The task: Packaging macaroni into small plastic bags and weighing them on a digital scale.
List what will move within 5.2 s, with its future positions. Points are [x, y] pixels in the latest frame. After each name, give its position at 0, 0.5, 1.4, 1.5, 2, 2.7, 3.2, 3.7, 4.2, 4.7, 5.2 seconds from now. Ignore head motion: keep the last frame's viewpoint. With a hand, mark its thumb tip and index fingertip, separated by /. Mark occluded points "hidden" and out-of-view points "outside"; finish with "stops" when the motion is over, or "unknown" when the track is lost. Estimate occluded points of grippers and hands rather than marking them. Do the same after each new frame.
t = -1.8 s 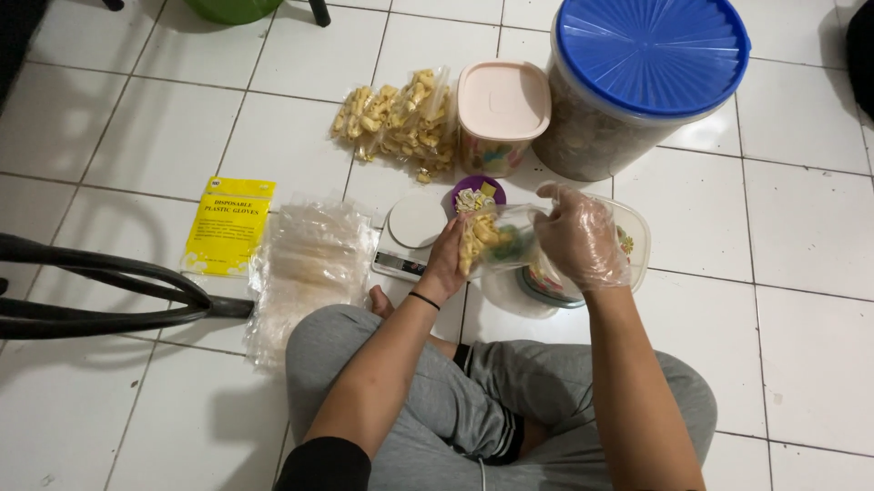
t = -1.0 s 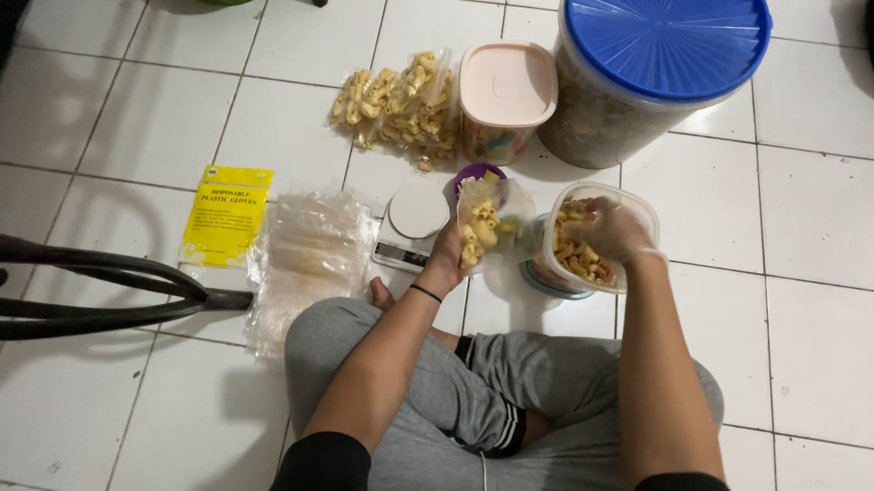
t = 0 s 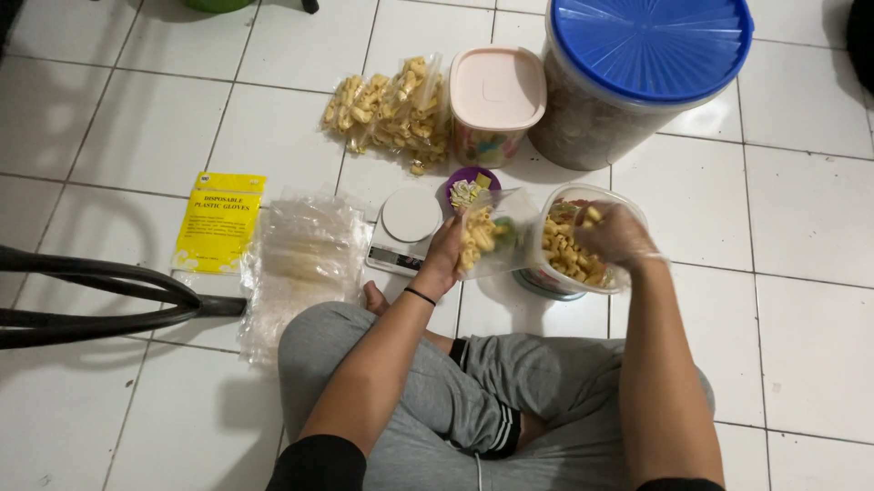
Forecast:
clear plastic bag of macaroni: [488, 235] [488, 231] [480, 234] [487, 238] [484, 245] [489, 244] [490, 244] [488, 242] [488, 249] stops
handful of macaroni: [590, 214] [537, 193] hidden hidden hidden hidden hidden hidden hidden hidden hidden
handful of macaroni: hidden hidden hidden hidden hidden [574, 203] [547, 198] [521, 208] hidden hidden hidden
left hand: [459, 209]/[470, 222] [461, 211]/[482, 227] [455, 210]/[479, 220] [456, 209]/[478, 220] [461, 210]/[480, 224] [461, 208]/[483, 221] [469, 207]/[491, 221] [466, 205]/[487, 221] [466, 209]/[497, 223] [467, 209]/[504, 230] [455, 197]/[497, 223]
right hand: [572, 234]/[572, 225] [516, 210]/[518, 171] [560, 233]/[569, 215] [542, 263]/[555, 218] [545, 259]/[553, 240] [564, 231]/[552, 187] [516, 235]/[534, 187] [513, 238]/[504, 193] [505, 244]/[504, 245] [579, 209]/[581, 203] [539, 278]/[542, 253]

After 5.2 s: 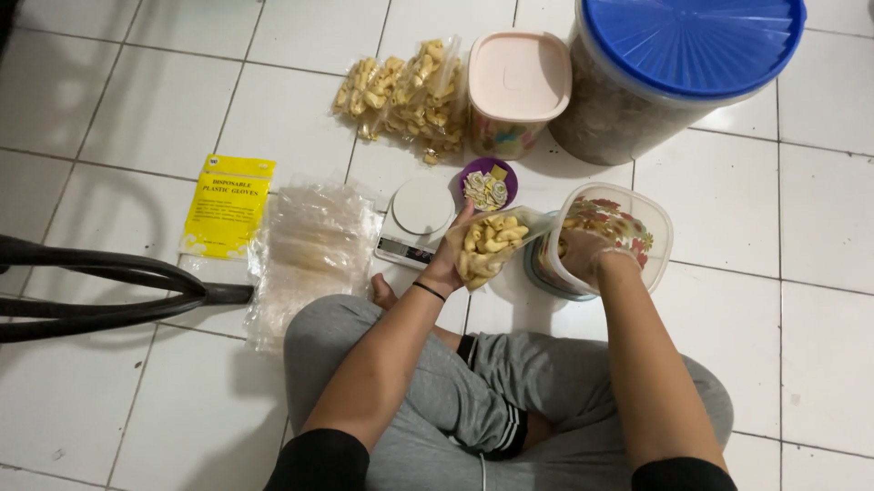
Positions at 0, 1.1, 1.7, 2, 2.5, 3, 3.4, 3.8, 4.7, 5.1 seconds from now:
clear plastic bag of macaroni: [493, 243] [504, 250] [507, 257] [499, 251] [494, 250] [477, 223] [468, 227] [473, 231] [470, 224] [450, 244]
handful of macaroni: hidden [634, 228] [549, 215] [519, 222] hidden hidden hidden hidden hidden hidden
left hand: [464, 187]/[508, 216] [473, 210]/[507, 227] [488, 206]/[509, 229] [476, 200]/[524, 218] [478, 191]/[511, 217] [438, 183]/[482, 191] [428, 185]/[474, 191] [433, 188]/[479, 195] [426, 193]/[469, 195] [416, 198]/[463, 197]
right hand: [549, 273]/[554, 245] [600, 248]/[592, 234] [524, 237]/[523, 231] [511, 255]/[503, 209] [521, 261]/[497, 223] [539, 249]/[542, 251] [515, 290]/[519, 282] [496, 269]/[502, 257] [544, 251]/[560, 241] [460, 280]/[441, 227]

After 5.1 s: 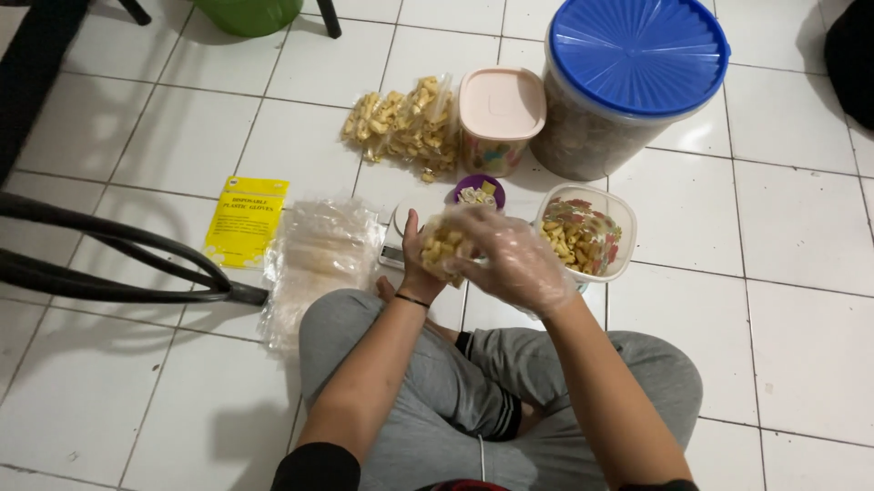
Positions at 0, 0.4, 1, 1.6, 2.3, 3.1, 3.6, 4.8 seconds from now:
clear plastic bag of macaroni: [445, 245] [415, 251] [424, 226] [425, 211] [428, 220] [410, 225] [434, 206] [422, 212]
left hand: [414, 210]/[456, 209] [390, 218]/[432, 213] [389, 274]/[419, 198] [390, 201]/[406, 185] [417, 220]/[416, 217] [373, 190]/[375, 193] [387, 195]/[384, 196] [389, 195]/[389, 198]
right hand: [454, 267]/[437, 221] [429, 271]/[421, 231] [439, 210]/[430, 202] [444, 191]/[440, 191] [429, 196]/[430, 199] [413, 250]/[426, 202] [456, 179]/[456, 181] [453, 198]/[478, 200]

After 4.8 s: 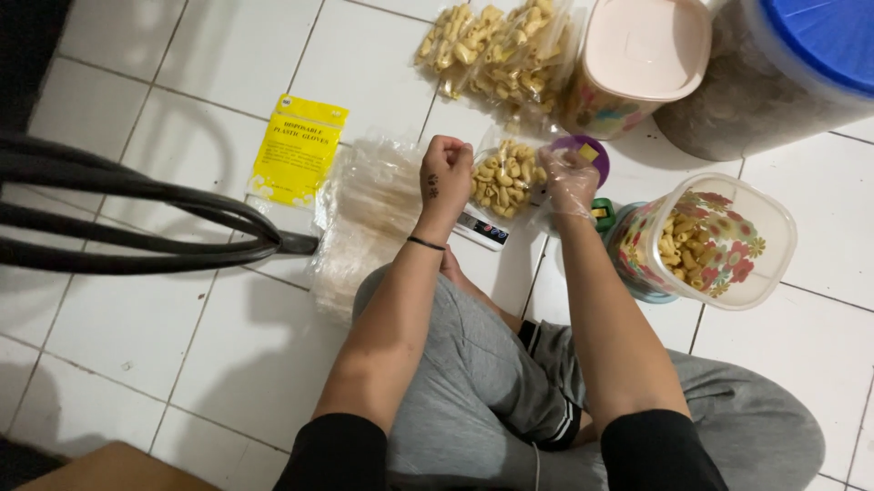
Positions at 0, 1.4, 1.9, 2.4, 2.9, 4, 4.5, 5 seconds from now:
clear plastic bag of macaroni: [507, 175] [691, 315] [678, 315] [652, 318] [583, 267] [500, 172] [500, 172] [578, 176]
left hand: [468, 149]/[466, 150] [728, 287]/[680, 277] [694, 282]/[663, 278] [651, 269]/[649, 265] [576, 224]/[579, 230] [472, 137]/[473, 138] [476, 138]/[479, 142] [491, 180]/[473, 169]
right hand: [541, 151]/[569, 155] [764, 319]/[749, 303] [730, 324]/[724, 305] [713, 327]/[730, 298] [645, 262]/[634, 254] [551, 163]/[578, 152] [541, 159]/[558, 147] [612, 180]/[606, 183]

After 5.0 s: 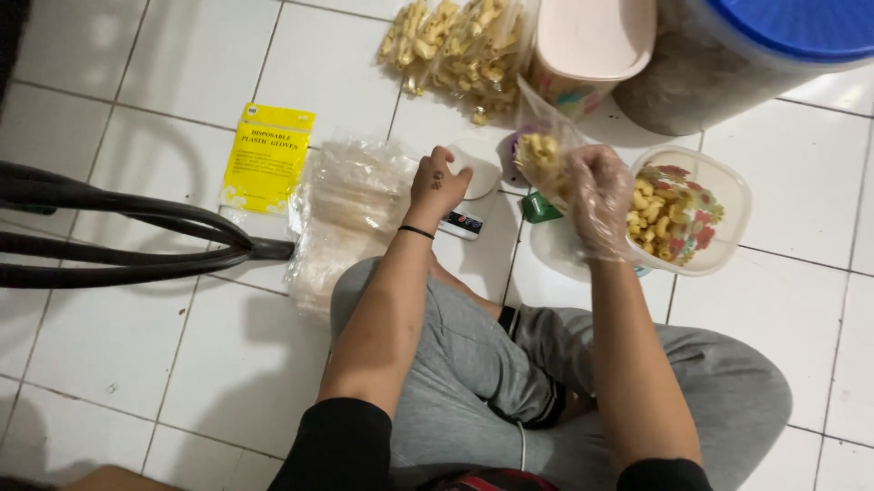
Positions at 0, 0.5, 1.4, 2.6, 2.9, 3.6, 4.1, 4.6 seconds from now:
clear plastic bag of macaroni: [545, 155] [640, 235] [654, 252] [650, 264] [656, 261] [655, 262] [664, 262] [668, 270]
left hand: [469, 170]/[452, 163] [464, 212]/[440, 174] [538, 201]/[522, 179] [580, 180]/[592, 189] [646, 233]/[636, 211] [650, 221]/[640, 224] [654, 213]/[646, 215] [657, 197]/[655, 196]
right hand: [577, 157]/[572, 161] [730, 216]/[729, 219] [728, 233]/[733, 237] [719, 232]/[725, 234] [747, 232]/[710, 228] [684, 259]/[684, 250] [695, 252]/[689, 255] [722, 258]/[712, 260]

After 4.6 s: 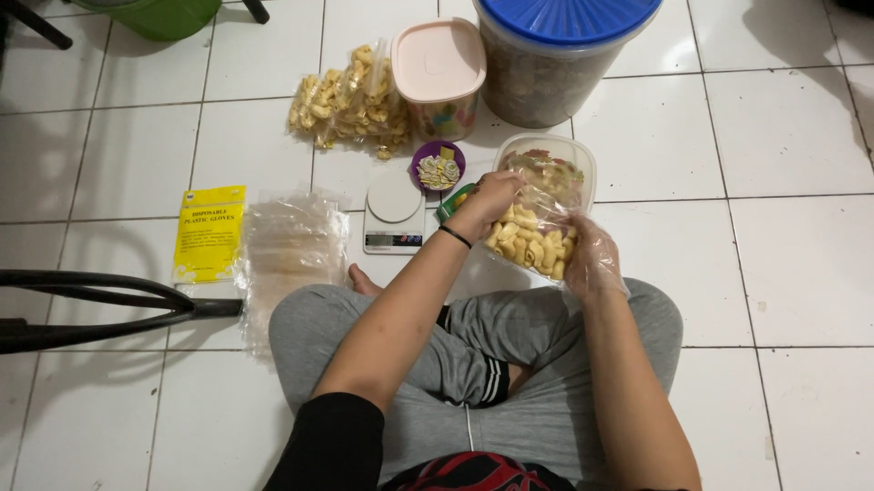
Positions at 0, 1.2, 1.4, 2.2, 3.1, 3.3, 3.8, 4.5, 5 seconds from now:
clear plastic bag of macaroni: [534, 235] [394, 202] [381, 194] [374, 183] [476, 232] [521, 232] [536, 225] [532, 232] [525, 247]
left hand: [521, 181]/[525, 182] [331, 173]/[336, 174] [336, 165]/[341, 165] [344, 160]/[350, 163] [464, 237]/[465, 224] [508, 232]/[505, 221] [530, 216]/[516, 208] [520, 208]/[513, 215] [511, 200]/[515, 206]
right hand: [567, 212]/[566, 217] [424, 176]/[429, 173] [406, 170]/[413, 169] [429, 167]/[449, 149] [517, 184]/[521, 190] [549, 202]/[552, 201] [559, 217]/[564, 213] [544, 227]/[543, 231] [527, 218]/[526, 226]

